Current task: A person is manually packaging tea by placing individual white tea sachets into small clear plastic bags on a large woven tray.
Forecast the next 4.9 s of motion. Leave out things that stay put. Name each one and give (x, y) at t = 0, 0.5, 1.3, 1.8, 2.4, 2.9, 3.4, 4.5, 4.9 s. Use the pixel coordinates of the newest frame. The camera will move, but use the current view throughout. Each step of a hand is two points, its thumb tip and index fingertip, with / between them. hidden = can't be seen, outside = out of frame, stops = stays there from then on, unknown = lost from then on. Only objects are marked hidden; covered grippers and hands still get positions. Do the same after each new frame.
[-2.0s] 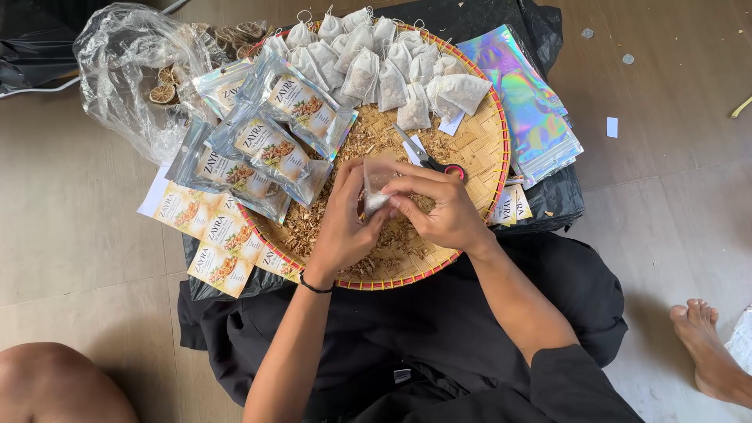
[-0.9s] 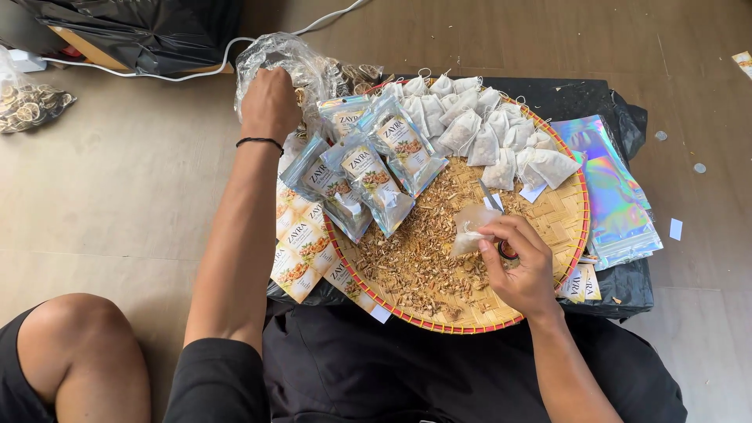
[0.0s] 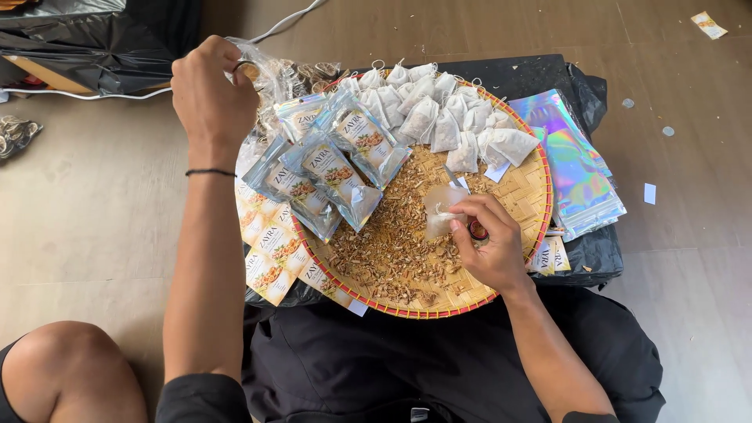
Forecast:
small clear plastic bag containing a tea sachet: (444, 211) (462, 202) (462, 202) (459, 199) (456, 196) (453, 200) (450, 202) (453, 208) (459, 213)
dried citrus slice: (246, 72) (444, 180) (461, 196) (463, 199) (459, 205) (458, 209) hidden hidden hidden
left hand: (234, 77)/(239, 63) (425, 183)/(445, 181) (446, 197)/(454, 193) (454, 197)/(453, 204) (455, 207)/(446, 208) (449, 214)/(452, 206) (450, 206)/(449, 206) (453, 208)/(450, 215) (451, 208)/(449, 213)
right hand: (455, 219)/(449, 213) (474, 211)/(467, 205) (467, 213)/(464, 208) (465, 215)/(458, 218) (465, 214)/(464, 211) (459, 217)/(460, 214) (457, 220)/(457, 215) (454, 224)/(456, 225) (457, 223)/(459, 229)

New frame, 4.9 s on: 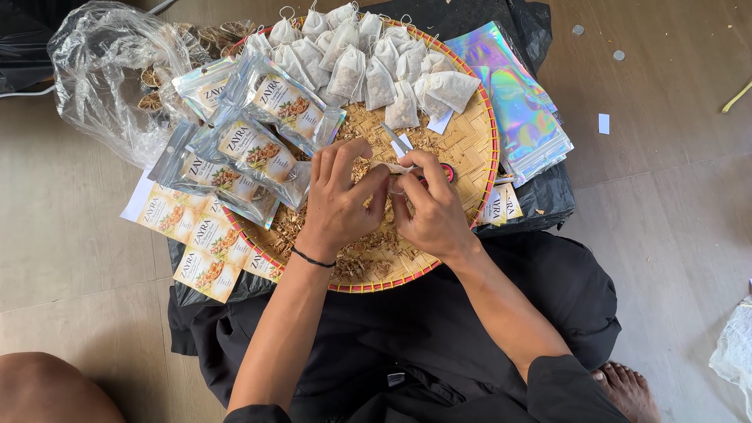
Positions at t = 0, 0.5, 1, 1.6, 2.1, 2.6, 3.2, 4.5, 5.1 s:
small clear plastic bag containing a tea sachet: (394, 175) (392, 175) (392, 167) (397, 161) (395, 168) (392, 181) (391, 189) (397, 199) (393, 195)
left hand: (382, 171)/(382, 176) (381, 169)/(381, 177) (372, 174)/(385, 163) (385, 183)/(380, 139) (387, 181)/(383, 168) (381, 177)/(385, 179) (379, 176)/(387, 173) (377, 180)/(383, 184) (367, 177)/(378, 180)
right hand: (395, 186)/(398, 192) (391, 190)/(395, 195) (390, 184)/(392, 174) (402, 177)/(400, 157) (401, 177)/(397, 163) (395, 189)/(393, 181) (403, 180)/(406, 182) (416, 176)/(410, 175) (417, 177)/(403, 187)

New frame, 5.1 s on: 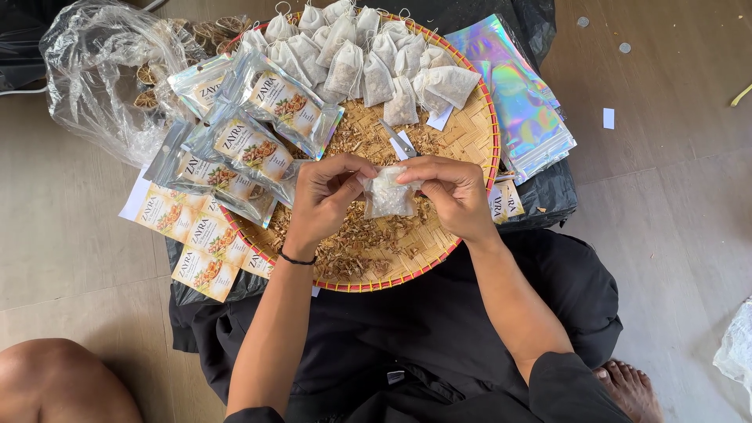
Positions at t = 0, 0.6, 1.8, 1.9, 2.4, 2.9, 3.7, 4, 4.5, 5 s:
small clear plastic bag containing a tea sachet: (389, 193) (391, 191) (370, 186) (358, 183) (294, 183) (309, 181) hidden hidden hidden hidden
left hand: (364, 174)/(374, 177) (369, 180)/(375, 177) (349, 169)/(348, 145) (315, 150)/(307, 127) (251, 146)/(224, 140) (283, 149)/(276, 139) (366, 159)/(374, 149) stops
right hand: (415, 175)/(400, 184) (405, 185)/(398, 181) (381, 191)/(381, 185) (375, 187)/(373, 186) (315, 208)/(316, 212) (328, 222)/(315, 219) (536, 133)/(530, 116) (508, 150)/(498, 125) (511, 128)/(506, 133) (505, 132)/(495, 128)

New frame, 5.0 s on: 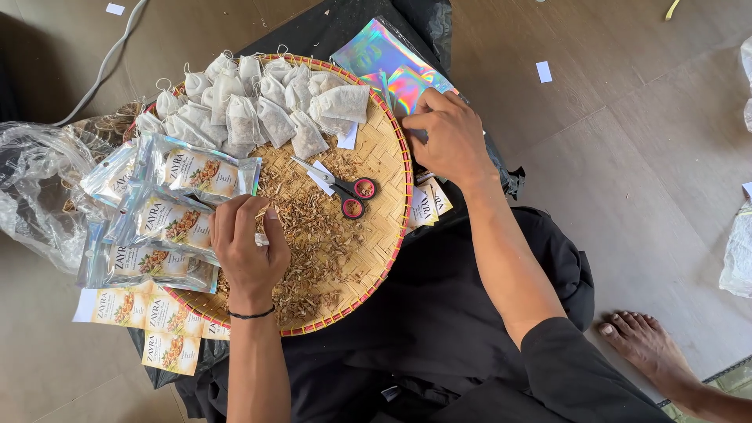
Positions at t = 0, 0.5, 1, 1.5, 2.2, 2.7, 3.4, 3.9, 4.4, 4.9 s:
small clear dotted plastic bag: hidden hidden (417, 131) (404, 114) (401, 91) (403, 95) (410, 103) (418, 99) (409, 95) hidden
left hand: (263, 209)/(267, 199) (262, 210)/(267, 201) (259, 211)/(264, 204) (259, 212)/(264, 205) (257, 212)/(264, 204) (262, 212)/(264, 205) (257, 213)/(263, 205) (260, 212)/(261, 204) (257, 212)/(266, 207) (302, 237)/(283, 205)
right hand: (411, 132)/(400, 132) (413, 127)/(408, 129) (421, 119)/(417, 124) (426, 121)/(412, 113) (418, 112)/(419, 120) (429, 110)/(428, 89) (431, 100)/(423, 110) (444, 93)/(441, 106) (442, 90)/(429, 101) (320, 197)/(300, 209)

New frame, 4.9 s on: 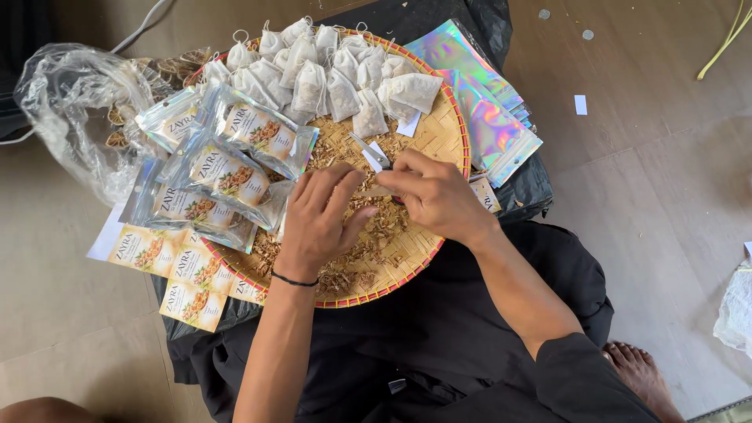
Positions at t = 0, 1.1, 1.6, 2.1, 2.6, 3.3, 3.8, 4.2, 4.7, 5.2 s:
small clear dotted plastic bag: hidden (376, 194) (374, 213) (371, 208) (370, 209) (364, 202) (363, 203) (359, 203) (361, 193) (358, 204)
left hand: (378, 208)/(363, 175) (355, 198)/(349, 204) (355, 201)/(350, 184) (348, 188)/(343, 200) (348, 190)/(343, 199) (343, 186)/(341, 195) (342, 191)/(346, 196) (340, 191)/(348, 193) (348, 196)/(353, 191) (375, 236)/(364, 180)
right hand: (396, 174)/(373, 183) (389, 173)/(407, 151) (384, 187)/(384, 161) (385, 180)/(384, 166) (386, 175)/(384, 176) (389, 174)/(390, 156) (378, 186)/(367, 186) (369, 195)/(369, 193) (361, 195)/(359, 196) (368, 204)/(356, 204)

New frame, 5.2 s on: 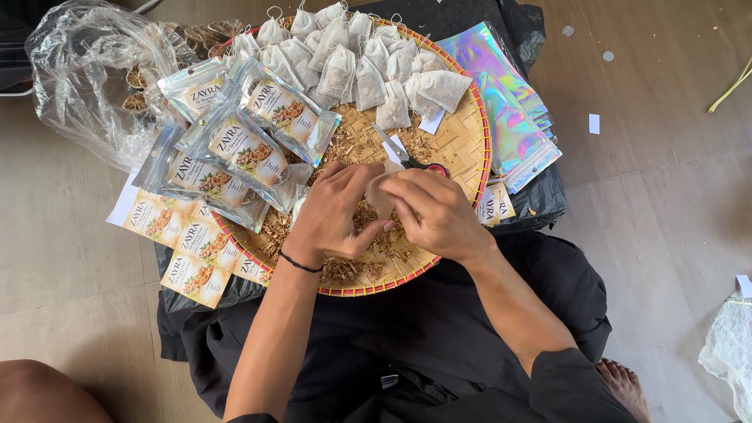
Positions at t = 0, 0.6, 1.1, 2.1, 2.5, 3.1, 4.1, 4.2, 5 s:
small clear dotted plastic bag: (381, 192) (373, 200) (370, 199) (369, 180) (369, 177) (369, 179) (369, 190) stops
white tea sachet: (392, 108) (392, 108) (392, 108) (388, 109) (388, 110) (412, 153) (366, 192) stops
left hand: (394, 226)/(389, 169) (364, 229)/(381, 192) (363, 224)/(387, 186) (372, 200)/(378, 157) (372, 198)/(380, 157) (374, 192)/(378, 152) (378, 200)/(387, 156) stops
right hand: (391, 193)/(380, 192) (381, 218)/(374, 212) (379, 215)/(373, 209) (402, 109)/(391, 84) (399, 114)/(394, 98) (415, 156)/(427, 149) (383, 184)/(371, 184) (386, 181)/(381, 175) (407, 181)/(392, 157)

